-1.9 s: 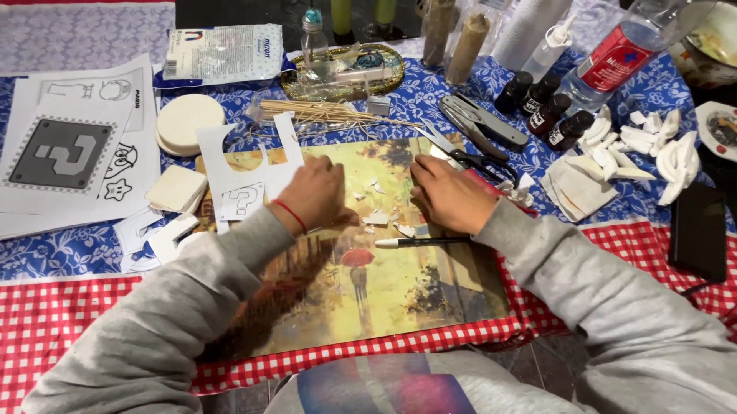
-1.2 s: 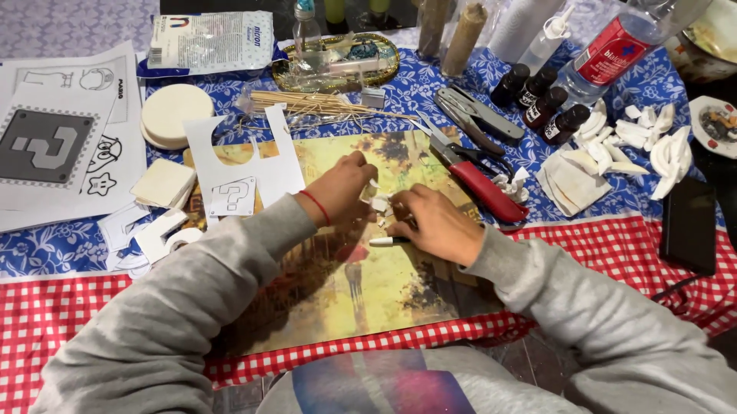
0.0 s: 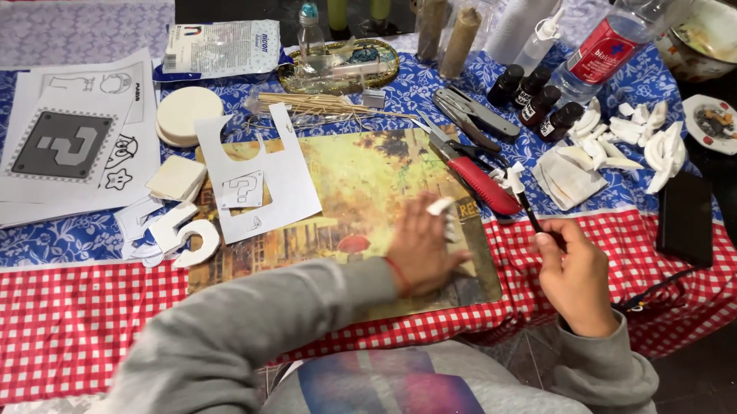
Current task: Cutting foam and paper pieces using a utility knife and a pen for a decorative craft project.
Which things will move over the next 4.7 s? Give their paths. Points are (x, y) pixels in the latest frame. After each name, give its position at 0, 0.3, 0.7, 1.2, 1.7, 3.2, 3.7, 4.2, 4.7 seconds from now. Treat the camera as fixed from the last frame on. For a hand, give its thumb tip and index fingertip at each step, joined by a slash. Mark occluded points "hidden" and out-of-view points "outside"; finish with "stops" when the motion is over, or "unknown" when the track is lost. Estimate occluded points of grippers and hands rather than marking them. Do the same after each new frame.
black pen with white cap: (531, 214) (530, 217) (520, 218) (522, 218) (541, 218) (341, 225) (348, 224) (346, 221) (341, 222)
bunch of small white foam scraps: (443, 214) (452, 217) (460, 226) (467, 231) (484, 225) (610, 178) hidden hidden hidden
left hand: (468, 253)/(440, 203) (431, 223)/(395, 181) (477, 244)/(439, 192) (469, 253)/(430, 200) (490, 226)/(470, 189) (338, 199)/(368, 207) stops
right hand: (541, 235)/(543, 227) (540, 244)/(544, 237) (522, 240)/(525, 233) (527, 245)/(531, 238) (550, 245)/(552, 234) (587, 171)/(601, 172) (513, 221)/(497, 207) (504, 256)/(492, 244) (578, 157)/(581, 145)

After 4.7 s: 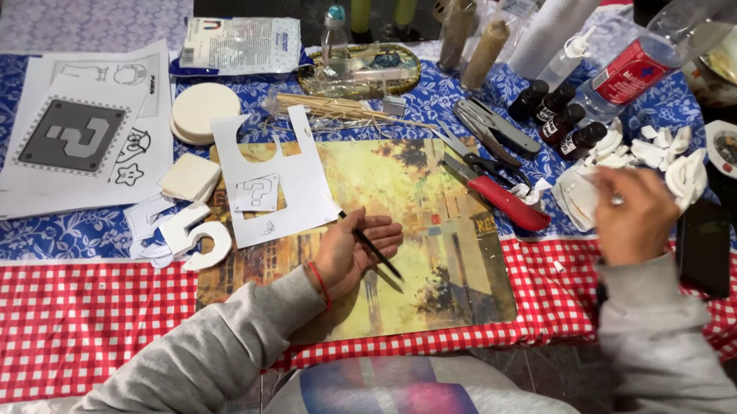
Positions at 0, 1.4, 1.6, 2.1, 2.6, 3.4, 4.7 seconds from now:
black pen with white cap: (368, 244) (438, 212) (437, 213) (434, 211) (337, 211) (384, 146) (461, 218)
white paper sheet with cut-out holes: (279, 170) (279, 170) (279, 170) (280, 161) (284, 187) (330, 133) (399, 195)
small paper square with question mark: (257, 193) (299, 201) (304, 208) (304, 208) (323, 243) (320, 252) (287, 232)
left hand: (357, 209)/(387, 219) (304, 224)/(300, 216) (260, 167)/(240, 160) (262, 179)/(234, 170) (260, 185)/(267, 176) (329, 272)/(293, 227) (265, 193)/(264, 192)
right hand: (599, 180)/(603, 169) (409, 186)/(401, 179) (408, 187)/(400, 181) (405, 189)/(397, 183) (314, 233)/(338, 189) (350, 146)/(370, 135) (435, 212)/(450, 201)

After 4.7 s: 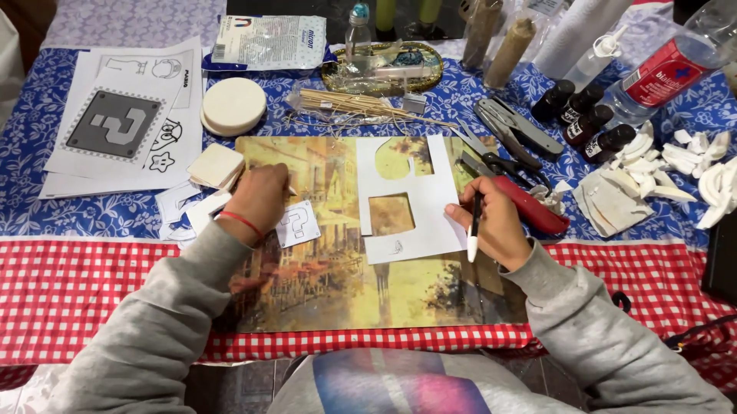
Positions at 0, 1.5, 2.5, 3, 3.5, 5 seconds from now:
black pen with white cap: (474, 219) (471, 248) (491, 219) (487, 212) (496, 225) (479, 210)
white paper sheet with cut-out holes: (412, 193) (413, 191) (27, 169) (82, 193) stops
left hand: (281, 187)/(280, 186) (388, 265)/(394, 250) (24, 231)/(23, 229) (36, 219)/(47, 211) (338, 190)/(345, 181) (208, 182)/(205, 135)
right hand: (448, 211)/(464, 201) (461, 226)/(465, 213) (477, 200)/(478, 189) (470, 199)/(473, 183) (448, 209)/(476, 201) (440, 189)/(445, 183)

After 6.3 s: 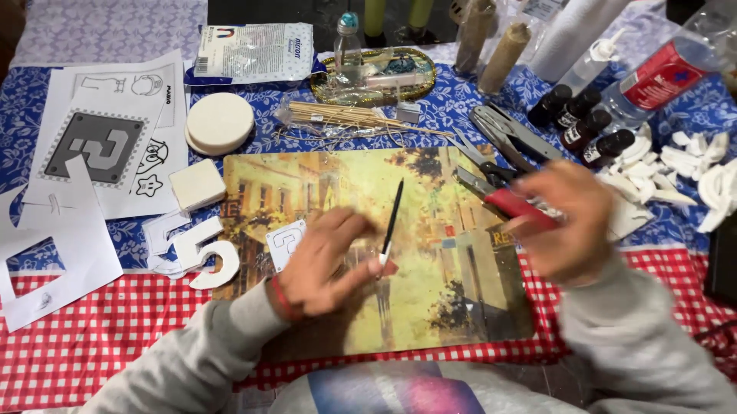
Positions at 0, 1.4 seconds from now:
left hand: (383, 271)/(371, 245) (343, 239)/(332, 206)

